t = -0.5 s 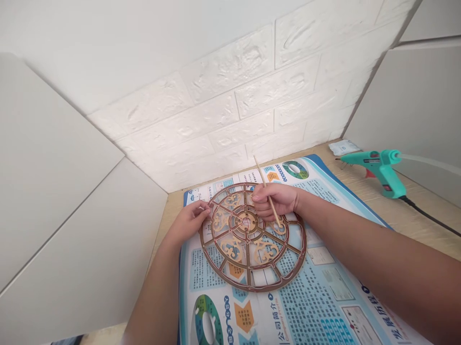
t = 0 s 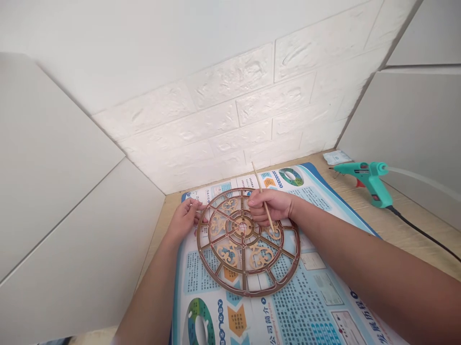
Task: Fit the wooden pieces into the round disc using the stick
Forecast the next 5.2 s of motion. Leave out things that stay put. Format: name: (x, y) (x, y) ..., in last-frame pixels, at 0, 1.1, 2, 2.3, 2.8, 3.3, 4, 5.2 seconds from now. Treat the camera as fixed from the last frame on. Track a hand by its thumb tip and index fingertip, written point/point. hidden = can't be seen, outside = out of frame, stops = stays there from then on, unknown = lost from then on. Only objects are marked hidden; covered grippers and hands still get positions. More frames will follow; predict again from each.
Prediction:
thin wooden stick: (263, 197) (263, 196) (264, 196) (264, 188) (274, 181) (256, 193) (253, 206) (250, 214)
left hand: (204, 199)/(200, 207) (204, 205)/(198, 213) (210, 207)/(212, 201) (214, 214)/(213, 204) (211, 217)/(211, 204) (210, 218)/(211, 206) (205, 216)/(210, 203) (201, 214)/(211, 203)
right hand: (248, 204)/(265, 204) (248, 201)/(264, 202) (248, 198)/(264, 203) (248, 179)/(262, 194) (249, 169)/(247, 187) (235, 195)/(234, 192) (237, 202)/(230, 198) (230, 210)/(224, 205)

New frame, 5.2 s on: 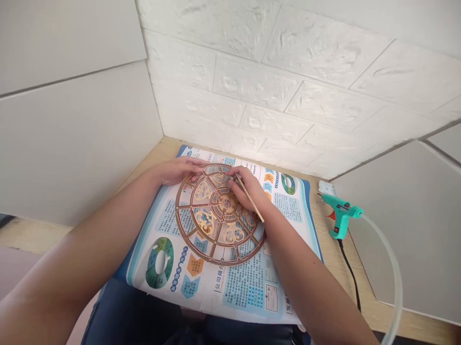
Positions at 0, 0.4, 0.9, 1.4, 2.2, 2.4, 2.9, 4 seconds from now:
thin wooden stick: (247, 195) (243, 200) (238, 201) (236, 200) (236, 200) (234, 200) (231, 200) (252, 190)
right hand: (232, 182)/(228, 175) (229, 186)/(222, 181) (227, 185)/(220, 187) (229, 185)/(225, 186) (228, 184)/(223, 187) (226, 186)/(221, 188) (223, 187)/(222, 189) (245, 172)/(245, 174)

